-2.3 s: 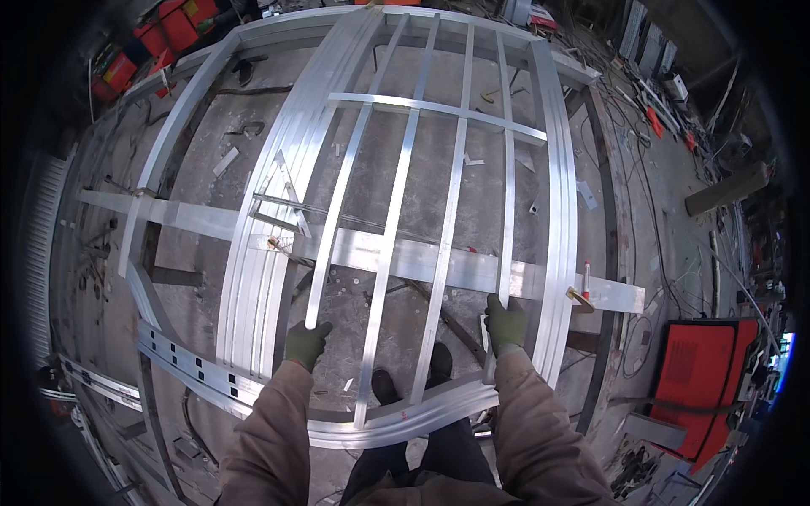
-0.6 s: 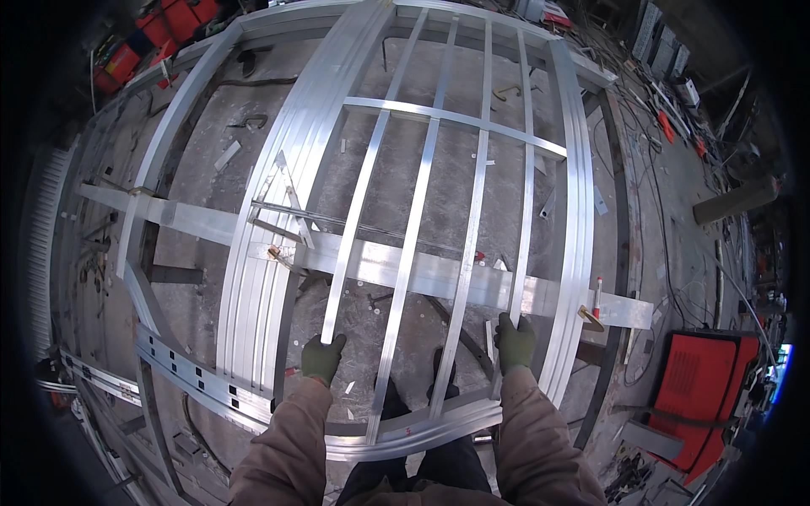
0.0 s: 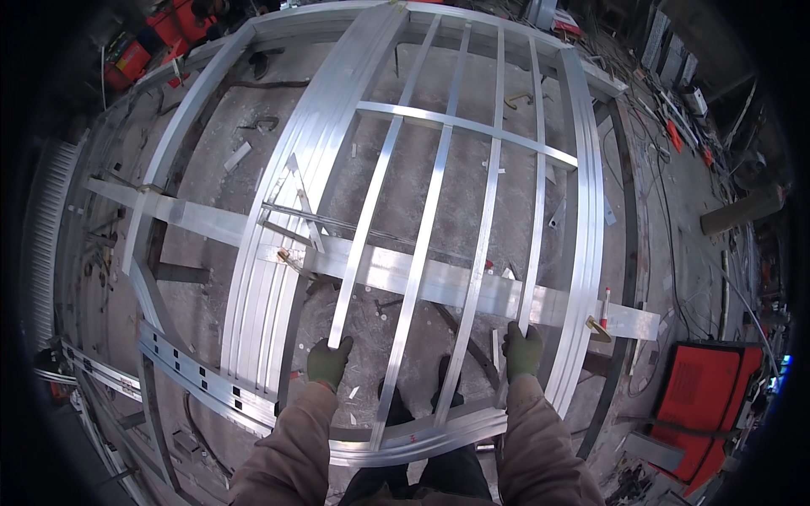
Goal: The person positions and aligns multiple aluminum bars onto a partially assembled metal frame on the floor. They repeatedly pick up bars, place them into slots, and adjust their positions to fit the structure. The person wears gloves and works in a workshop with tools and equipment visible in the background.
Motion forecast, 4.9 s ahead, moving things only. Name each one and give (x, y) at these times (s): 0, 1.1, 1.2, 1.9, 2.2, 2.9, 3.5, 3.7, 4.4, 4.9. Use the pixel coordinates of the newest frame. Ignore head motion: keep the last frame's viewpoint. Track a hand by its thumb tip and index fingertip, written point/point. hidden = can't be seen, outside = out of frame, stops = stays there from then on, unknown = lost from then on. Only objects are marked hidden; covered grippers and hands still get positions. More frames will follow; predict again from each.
aluminum grille of four bars with a crossbar: (461, 205) (456, 207) (455, 209) (454, 222) (453, 221) (462, 208) stops
left hand: (351, 340)/(342, 350) (348, 376)/(341, 383) (347, 376)/(340, 382) (337, 372)/(332, 378) (332, 371)/(327, 377) (345, 373)/(340, 379) stops
right hand: (512, 323)/(511, 327) (516, 321)/(516, 324) (515, 321)/(515, 324) (512, 322)/(511, 327) (512, 323)/(513, 328) (513, 319)/(516, 323) (514, 317)/(515, 324) (515, 318)/(519, 323) (451, 307)/(480, 297) (456, 310)/(469, 303)

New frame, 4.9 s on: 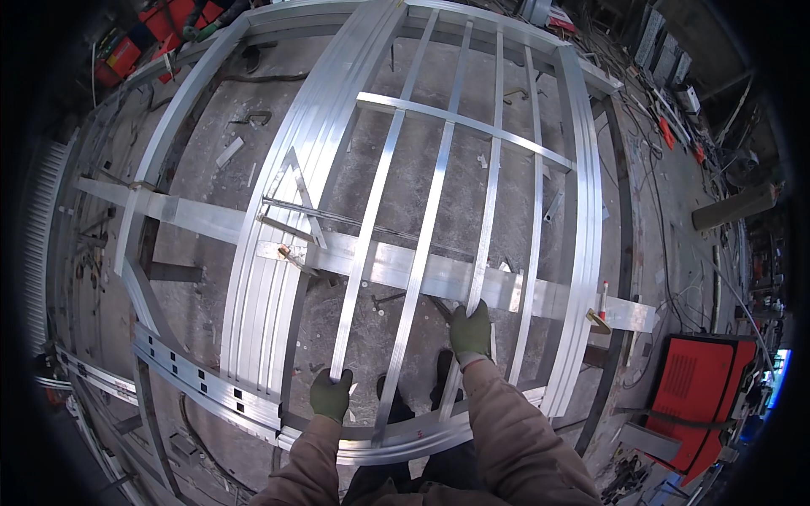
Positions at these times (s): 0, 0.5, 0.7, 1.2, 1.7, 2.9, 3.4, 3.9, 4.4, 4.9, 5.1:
aluminum grille of four bars with a crossbar: (461, 204) (459, 209) (454, 210) (456, 214) (456, 213) (461, 212) (458, 212) (455, 214) (457, 214) (459, 225) (459, 221)
right hand: (460, 306)/(472, 299) (458, 299)/(474, 288) (473, 292)/(500, 280) (517, 313)/(519, 316) (519, 313)/(523, 313) (522, 312)/(525, 314) (519, 313)/(523, 314) (516, 313)/(521, 312) (515, 312)/(519, 311) (513, 305)/(521, 308) (518, 302)/(536, 298)

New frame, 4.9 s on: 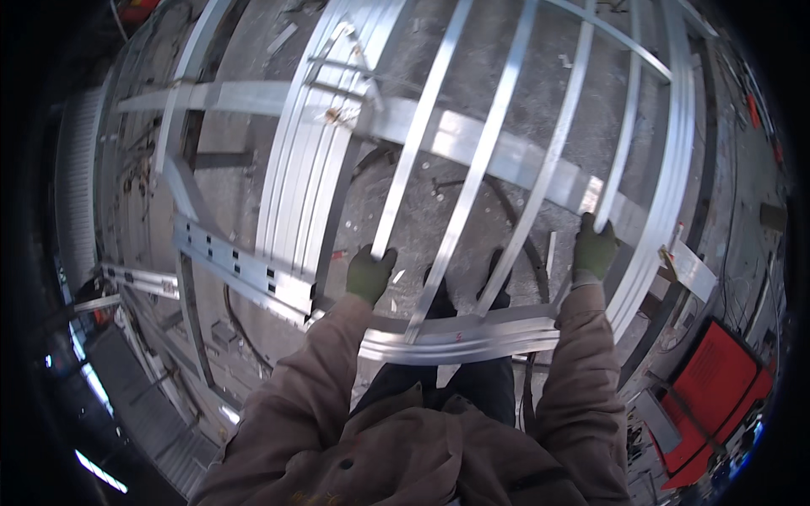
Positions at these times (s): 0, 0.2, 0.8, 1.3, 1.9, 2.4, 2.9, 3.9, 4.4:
aluminum grille of four bars with a crossbar: (534, 108) (535, 102) (540, 108) (534, 100) (536, 92) (537, 89) (541, 84) (532, 107) (541, 79)
right hand: (584, 211)/(590, 218) (589, 209)/(608, 211) (442, 225)/(462, 201) (490, 293)/(507, 274) (557, 255)/(563, 256) (558, 261)/(557, 267) (566, 248)/(564, 255) (571, 255)/(569, 259) (571, 268)/(569, 271)

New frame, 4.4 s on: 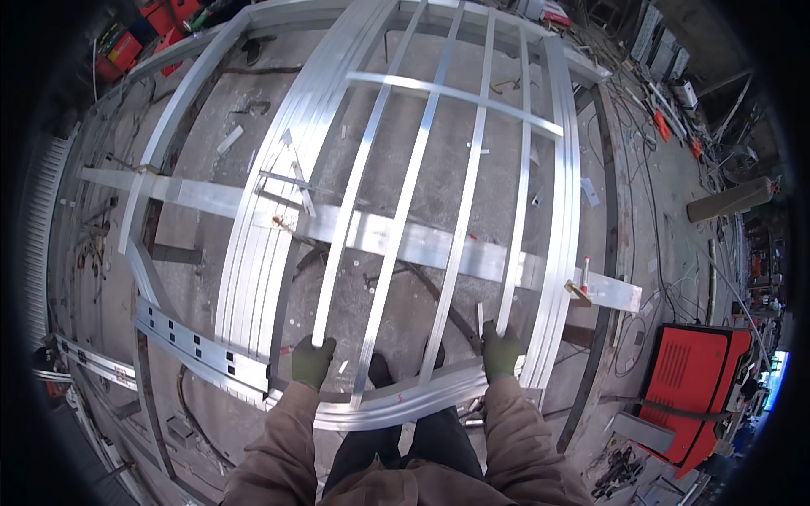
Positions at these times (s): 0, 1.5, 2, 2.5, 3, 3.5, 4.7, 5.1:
aluminum grille of four bars with a crossbar: (442, 175) (430, 204) (429, 197) (429, 193) (439, 187) (422, 186) (434, 209) (437, 189)
left hand: (331, 340)/(327, 347) (342, 329)/(340, 332) (343, 328)/(341, 331) (341, 333)/(339, 335) (342, 332)/(338, 334) (344, 328)/(342, 335) (352, 317)/(348, 320) (357, 315)/(352, 322)
right hand: (488, 323)/(489, 326) (505, 320)/(522, 316) (379, 381)/(393, 364) (353, 381)/(372, 372) (354, 380)/(373, 368) (359, 374)/(377, 362) (452, 359)/(463, 349) (495, 306)/(498, 309)

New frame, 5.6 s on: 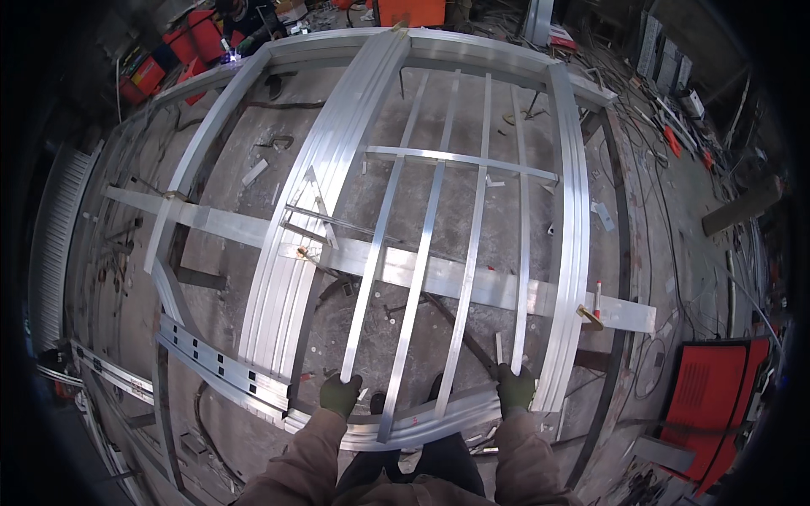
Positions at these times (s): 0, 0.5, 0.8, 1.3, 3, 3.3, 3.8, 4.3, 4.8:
aluminum grille of four bars with a crossbar: (453, 230) (458, 232) (458, 218) (461, 222) (444, 256) (439, 267) (437, 241) (419, 239) (433, 222)
left hand: (359, 376)/(357, 385) (353, 384)/(348, 390) (358, 358)/(354, 363) (362, 356)/(359, 364) (362, 354)/(358, 360) (365, 354)/(360, 360) (368, 354)/(361, 357) stops
right hand: (505, 362)/(505, 371) (508, 377)/(508, 380) (512, 355)/(515, 355) (512, 356)/(515, 356) (504, 344)/(515, 342) (492, 352)/(516, 339) (379, 395)/(400, 395) (355, 355)/(380, 339) (365, 318)/(370, 322)

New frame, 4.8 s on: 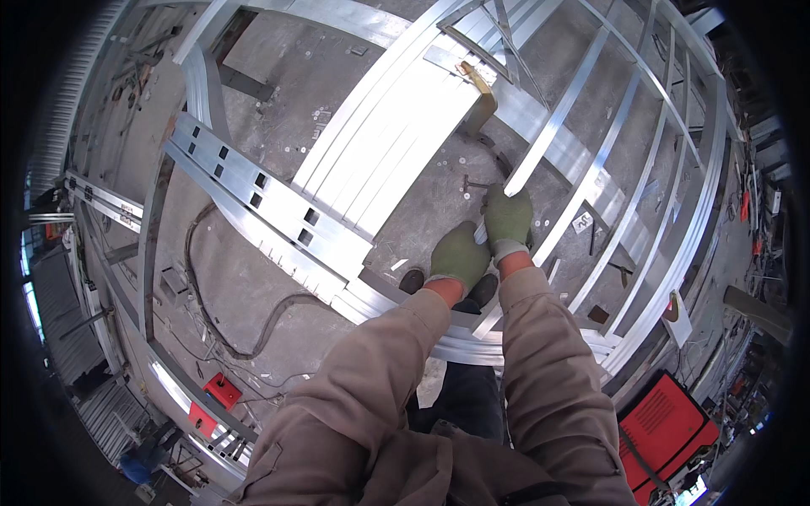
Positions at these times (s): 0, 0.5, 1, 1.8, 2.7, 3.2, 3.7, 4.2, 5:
aluminum grille of four bars with a crossbar: (639, 130) (632, 123) (641, 148) (636, 153) (625, 151) (628, 156) (623, 168) (613, 178) (628, 152)
left hand: (489, 241)/(472, 232) (393, 345)/(378, 337) (415, 332)/(410, 324) (448, 290)/(421, 284) (431, 280)/(410, 268) (434, 282)/(410, 274) (433, 280)/(411, 272) (424, 273)/(408, 270) (423, 275)/(407, 269)
right hand: (493, 185)/(491, 193) (496, 182)/(497, 191) (492, 185)/(505, 187) (496, 192)/(507, 199) (607, 289)/(609, 295) (606, 291)/(604, 296) (606, 287)/(608, 292) (603, 287)/(600, 292) (601, 284)/(598, 287)

